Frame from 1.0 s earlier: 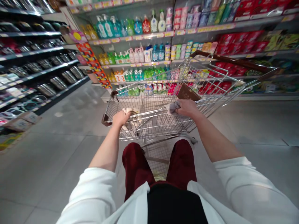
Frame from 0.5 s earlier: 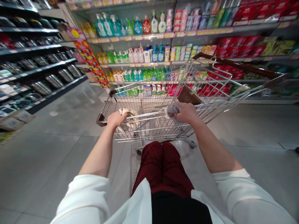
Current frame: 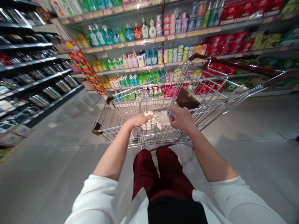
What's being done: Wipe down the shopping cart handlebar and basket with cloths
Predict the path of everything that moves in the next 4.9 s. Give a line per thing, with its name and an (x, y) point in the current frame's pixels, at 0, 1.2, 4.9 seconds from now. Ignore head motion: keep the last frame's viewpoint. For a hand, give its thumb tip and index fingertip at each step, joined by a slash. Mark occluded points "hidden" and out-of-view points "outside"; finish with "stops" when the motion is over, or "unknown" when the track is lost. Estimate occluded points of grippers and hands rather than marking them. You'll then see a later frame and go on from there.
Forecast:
cream dotted cloth: (151, 119) (175, 120) hidden
gray cloth: (166, 117) (259, 102) (186, 137)
left hand: (152, 116)/(154, 118) (185, 120)/(182, 121) unknown
right hand: (171, 118)/(168, 112) (250, 107)/(265, 99) (184, 135)/(188, 134)

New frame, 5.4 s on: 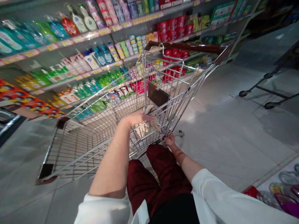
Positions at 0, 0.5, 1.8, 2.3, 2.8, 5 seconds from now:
cream dotted cloth: (146, 124) (147, 124) (146, 125) (146, 124) (146, 123) (6, 172)
gray cloth: (179, 118) (197, 100) hidden hidden (197, 94) (152, 102)
left hand: (157, 119)/(154, 120) (155, 119)/(151, 122) (155, 120)/(150, 122) (155, 119)/(152, 122) (155, 120)/(155, 118) (33, 169)/(29, 168)

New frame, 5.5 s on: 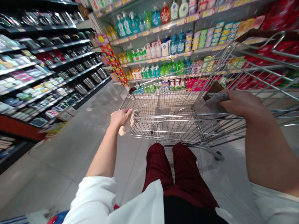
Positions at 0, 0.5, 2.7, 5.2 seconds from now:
cream dotted cloth: (128, 123) (145, 123) (160, 122) (118, 120)
gray cloth: (215, 102) (213, 103) hidden (202, 107)
left hand: (133, 110)/(129, 115) (157, 115)/(152, 120) (166, 122)/(164, 122) (127, 125)/(125, 122)

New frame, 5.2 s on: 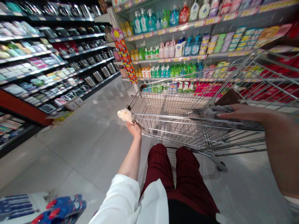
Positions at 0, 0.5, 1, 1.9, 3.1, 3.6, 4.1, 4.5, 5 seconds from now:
cream dotted cloth: (126, 116) (129, 119) (139, 123) (147, 130) (154, 129) (157, 133) (159, 130) (162, 128) (165, 132)
left hand: (134, 122)/(132, 118) (141, 122)/(137, 118) (149, 126)/(146, 121) (157, 132)/(155, 128) (161, 133)/(160, 128) (163, 137)/(163, 131) (164, 139)/(164, 131) (168, 135)/(168, 128) (167, 139)/(167, 132)

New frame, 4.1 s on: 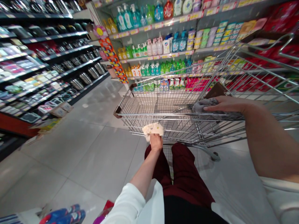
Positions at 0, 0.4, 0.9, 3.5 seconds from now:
cream dotted cloth: (153, 129) (155, 126) (158, 131) (172, 132)
left hand: (159, 137)/(158, 130) (162, 133)/(161, 126) (161, 137)/(161, 131) (171, 139)/(173, 133)

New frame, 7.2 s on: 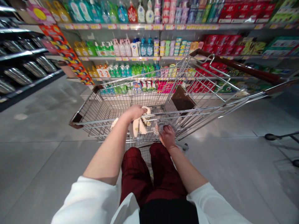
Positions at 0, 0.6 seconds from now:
gray cloth: (161, 129) (175, 121)
right hand: (161, 132)/(156, 128) (170, 129)/(168, 122)

